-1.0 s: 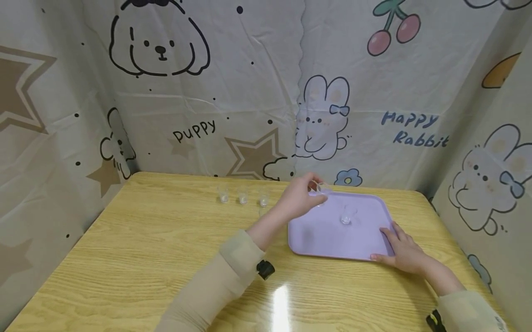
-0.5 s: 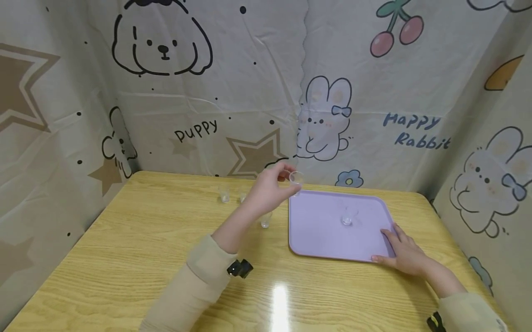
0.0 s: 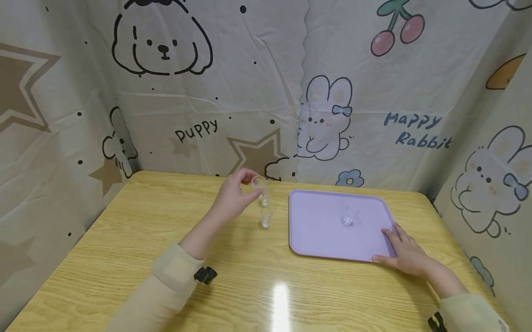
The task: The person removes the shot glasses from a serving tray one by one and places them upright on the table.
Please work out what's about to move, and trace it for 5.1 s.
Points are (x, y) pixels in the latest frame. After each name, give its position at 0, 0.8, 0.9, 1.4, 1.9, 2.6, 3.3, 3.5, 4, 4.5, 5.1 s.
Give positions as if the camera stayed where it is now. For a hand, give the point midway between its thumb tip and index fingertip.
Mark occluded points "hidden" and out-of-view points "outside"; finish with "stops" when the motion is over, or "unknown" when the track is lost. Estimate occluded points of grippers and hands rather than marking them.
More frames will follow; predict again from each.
clear shot glass: (259, 187) (241, 213) stops
left hand: (260, 183) (244, 206) (244, 208) (244, 208) (244, 203) (259, 189) (301, 178) (315, 177) (338, 185) (349, 199) (355, 211)

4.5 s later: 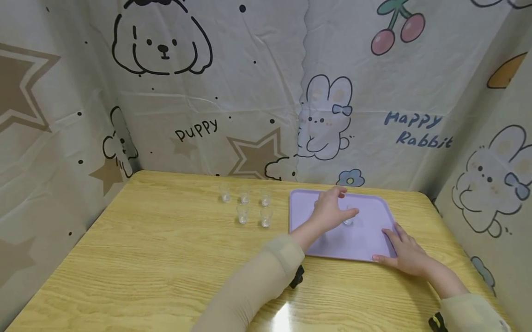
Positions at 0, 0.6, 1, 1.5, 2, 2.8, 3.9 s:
clear shot glass: (348, 217) (351, 215) (350, 214) (347, 209) (335, 198) (298, 189) hidden
left hand: (349, 198) (355, 211) (351, 216) (349, 210) (339, 198) (301, 185) unknown

